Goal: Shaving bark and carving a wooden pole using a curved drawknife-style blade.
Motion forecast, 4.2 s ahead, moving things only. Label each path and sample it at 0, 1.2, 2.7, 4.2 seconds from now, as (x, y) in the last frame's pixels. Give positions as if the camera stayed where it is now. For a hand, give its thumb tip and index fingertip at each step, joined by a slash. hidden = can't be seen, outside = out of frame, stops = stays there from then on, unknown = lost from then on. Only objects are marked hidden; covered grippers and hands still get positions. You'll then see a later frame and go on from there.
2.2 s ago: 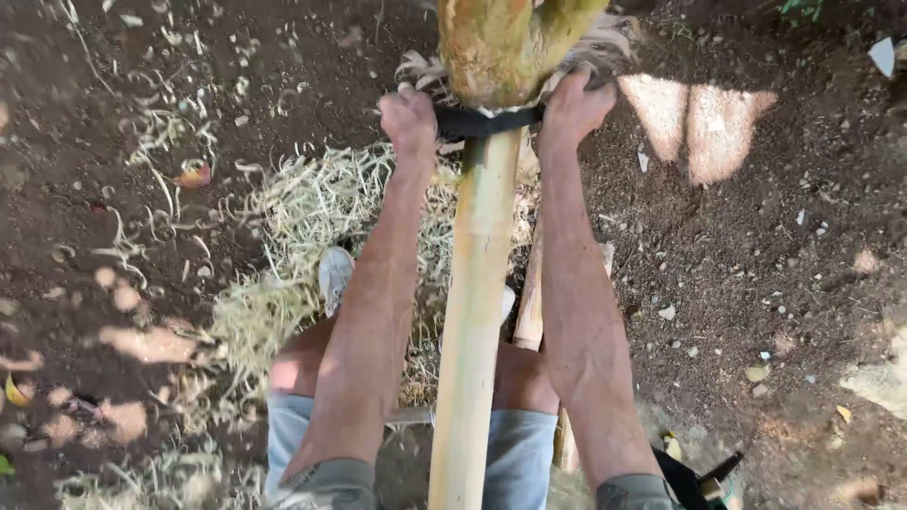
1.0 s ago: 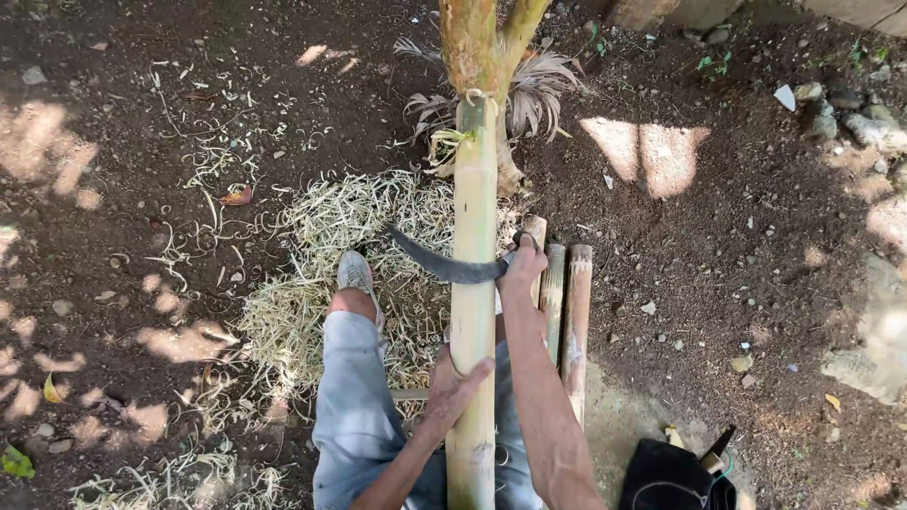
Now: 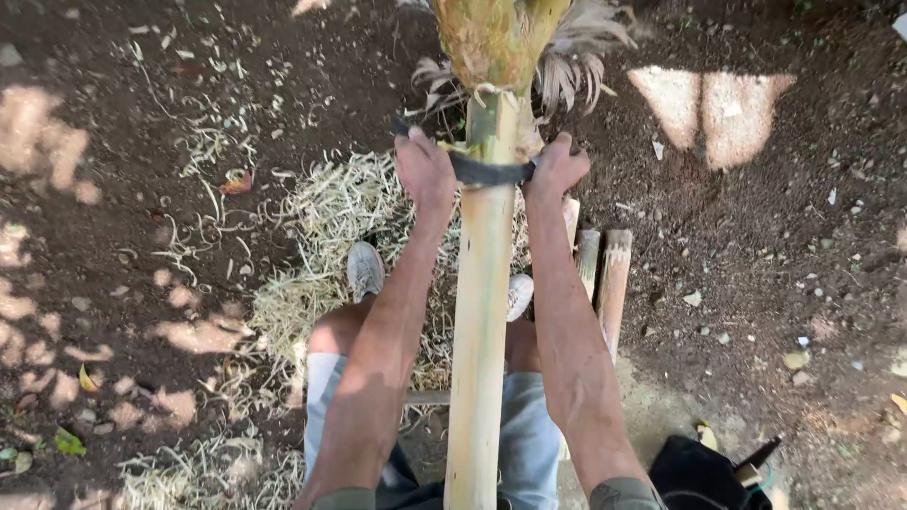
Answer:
curved sickle blade: (485, 173) (482, 124) (484, 121) (489, 141)
left hand: (416, 135)/(429, 152) (414, 79)/(427, 101) (413, 84)/(424, 105) (417, 100)/(430, 119)
right hand: (562, 135)/(557, 142) (569, 74)/(566, 85) (579, 68)/(574, 78) (579, 92)/(581, 99)

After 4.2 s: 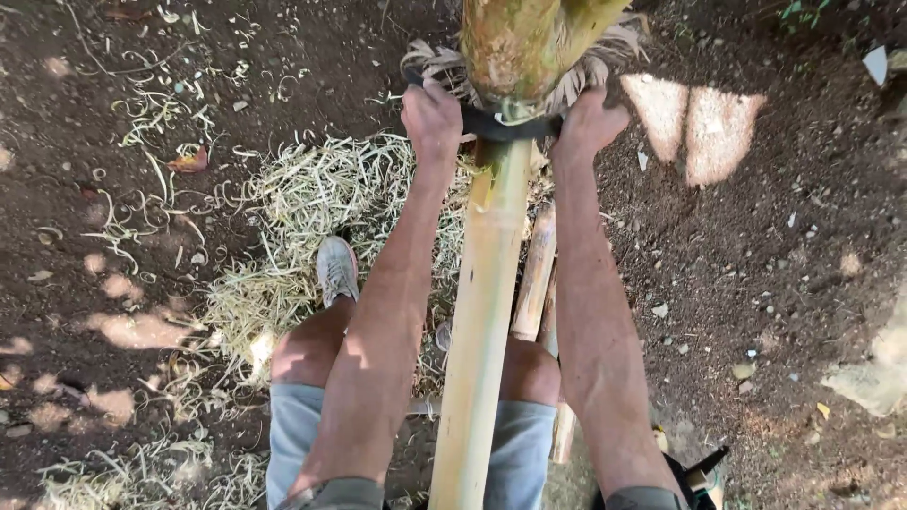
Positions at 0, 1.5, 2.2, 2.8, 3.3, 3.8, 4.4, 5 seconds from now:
curved sickle blade: (502, 129) (494, 127) (492, 191) (478, 250) (491, 170) (491, 143) (501, 104) (490, 189)
left hand: (431, 76)/(442, 98) (424, 85)/(434, 106) (419, 149)/(435, 159) (408, 216)/(425, 231) (419, 140)/(428, 156) (423, 113)/(429, 122) (429, 56)/(438, 73) (422, 141)/(435, 154)
right hand: (599, 89)/(599, 96) (601, 67)/(594, 76) (575, 142)/(571, 144) (576, 175)/(572, 179) (588, 97)/(583, 108) (593, 70)/(601, 78) (612, 55)/(605, 71) (591, 140)/(582, 144)

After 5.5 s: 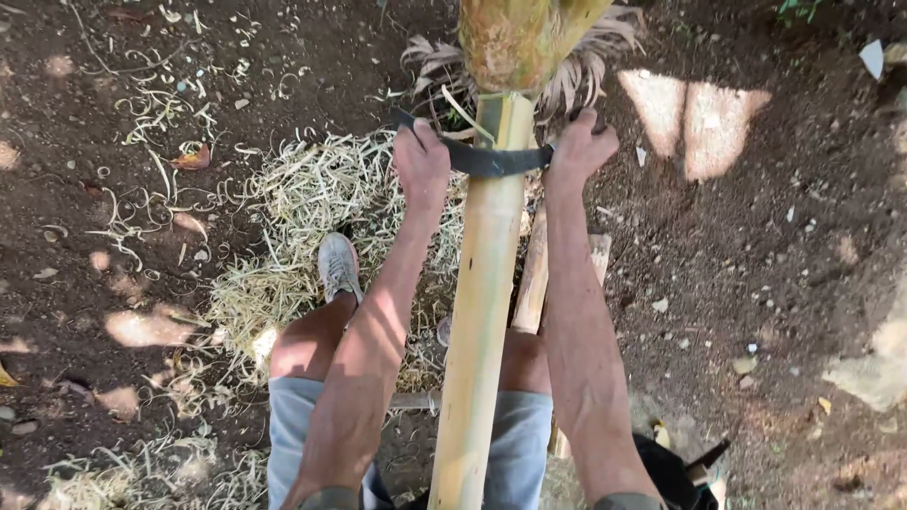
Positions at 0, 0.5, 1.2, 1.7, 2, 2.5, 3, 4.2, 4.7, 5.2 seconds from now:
curved sickle blade: (490, 163) (502, 122) (495, 161) (499, 148) (502, 108) (475, 186) (458, 302) (494, 232) (498, 173) (501, 155)
shaved bamboo pole: (480, 312) (480, 312) (480, 312) (480, 312) (480, 312) (480, 312) (477, 362) (487, 338) stops
left hand: (422, 118)/(433, 135) (433, 72)/(441, 99) (423, 130)/(437, 144) (426, 117)/(436, 127) (430, 70)/(441, 93) (401, 163)/(413, 174) (468, 434)/(479, 415) (444, 215)/(446, 229) (431, 123)/(439, 140) (428, 107)/(437, 125)
right hand: (591, 116)/(586, 123) (607, 68)/(602, 79) (595, 99)/(596, 97) (605, 83)/(605, 89) (618, 45)/(614, 58) (566, 118)/(573, 117) (548, 252)/(548, 254) (579, 191)/(575, 192) (581, 136)/(573, 142) (592, 110)/(582, 117)

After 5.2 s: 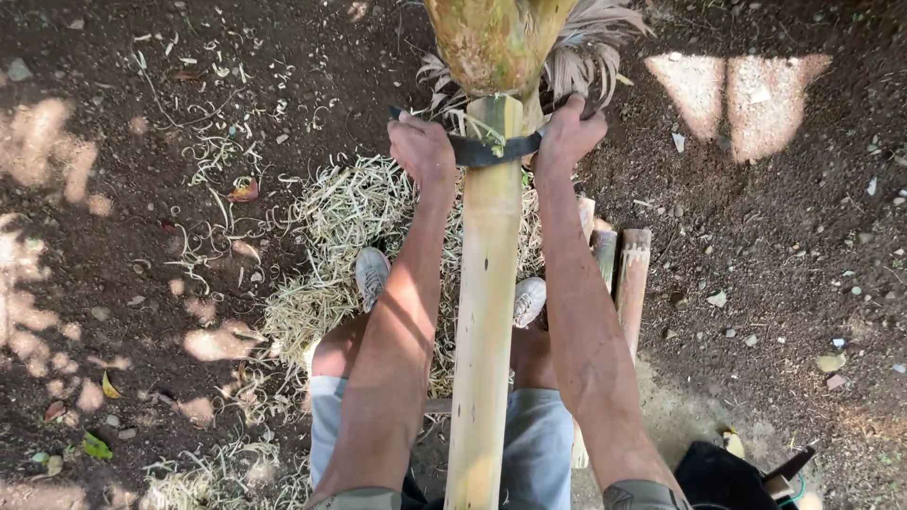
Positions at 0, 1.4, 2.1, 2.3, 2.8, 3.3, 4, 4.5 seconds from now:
curved sickle blade: (488, 152) (484, 184) (490, 135) (491, 165) (478, 269) (479, 199) (479, 137) (481, 174)
left hand: (405, 113)/(418, 129) (402, 145)/(411, 159) (401, 78)/(412, 97) (409, 127)/(423, 138) (396, 241)/(408, 250) (391, 170)/(408, 192) (394, 104)/(408, 127) (395, 122)/(407, 138)
right hand: (580, 92)/(572, 102) (562, 135)/(556, 142) (578, 86)/(569, 87) (577, 115)/(573, 116) (561, 194)/(558, 200) (561, 134)/(557, 139) (579, 62)/(573, 75) (570, 124)/(564, 131)

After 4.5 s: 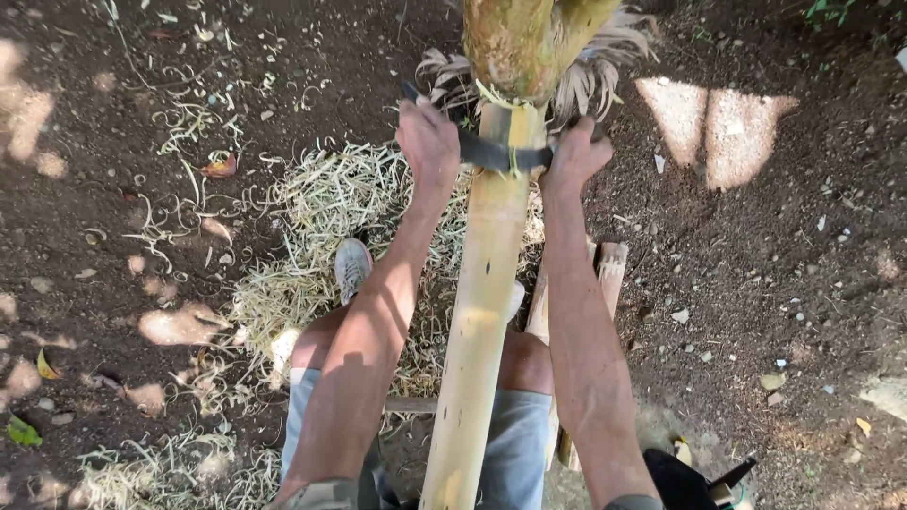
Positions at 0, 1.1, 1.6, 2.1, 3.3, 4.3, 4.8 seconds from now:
curved sickle blade: (499, 156) (502, 146) (505, 114) (496, 145) (504, 108) (479, 288) (509, 363)
shaved bamboo pole: (478, 320) (478, 320) (478, 320) (478, 320) (478, 320) (478, 320) (481, 354)
left hand: (424, 94)/(432, 112) (424, 118)/(436, 138) (427, 74)/(441, 94) (415, 110)/(431, 127) (424, 61)/(440, 79) (413, 256)/(422, 261) (479, 503)/(477, 451)
right hand: (586, 118)/(580, 123) (594, 91)/(589, 98) (610, 54)/(607, 66) (591, 90)/(589, 94) (616, 47)/(613, 61) (568, 236)/(563, 238) (566, 334)/(558, 335)

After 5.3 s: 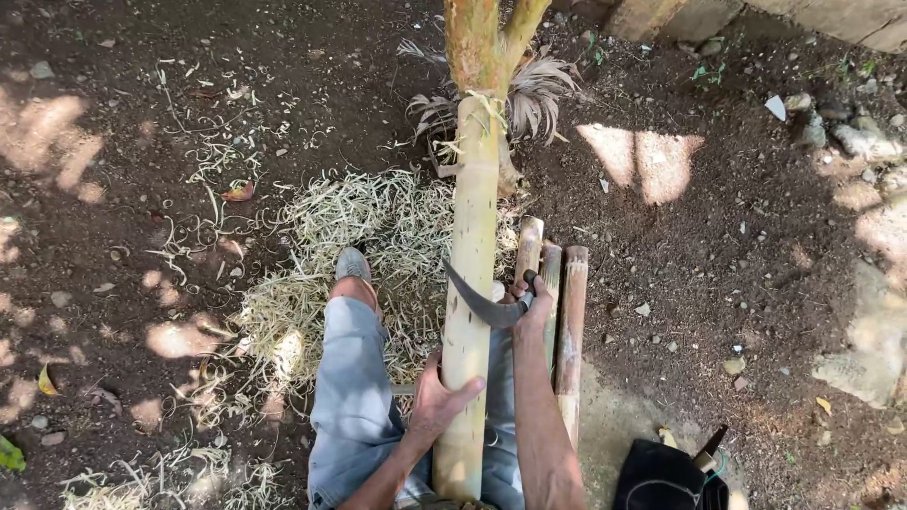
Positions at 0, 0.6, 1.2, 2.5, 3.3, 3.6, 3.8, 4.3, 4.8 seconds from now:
curved sickle blade: (488, 310) (483, 284) (474, 157) (472, 121) (462, 152) (462, 164) (462, 154) (471, 119) (470, 110)
shaved bamboo pole: (469, 297) (456, 273) stops
left hand: (480, 382)/(460, 351) (444, 311)/(435, 300) (418, 91)/(423, 107) (415, 66)/(419, 78) (405, 112)/(408, 120) (400, 125)/(403, 136) (399, 112)/(403, 123) (405, 68)/(412, 84) (405, 65)/(412, 81)
right hand: (540, 276)/(531, 277) (537, 263)/(529, 262) (529, 138)/(523, 139) (526, 97)/(519, 99) (523, 124)/(517, 130) (520, 131)/(516, 136) (521, 120)/(515, 126) (528, 87)/(521, 93) (530, 79)/(520, 83)

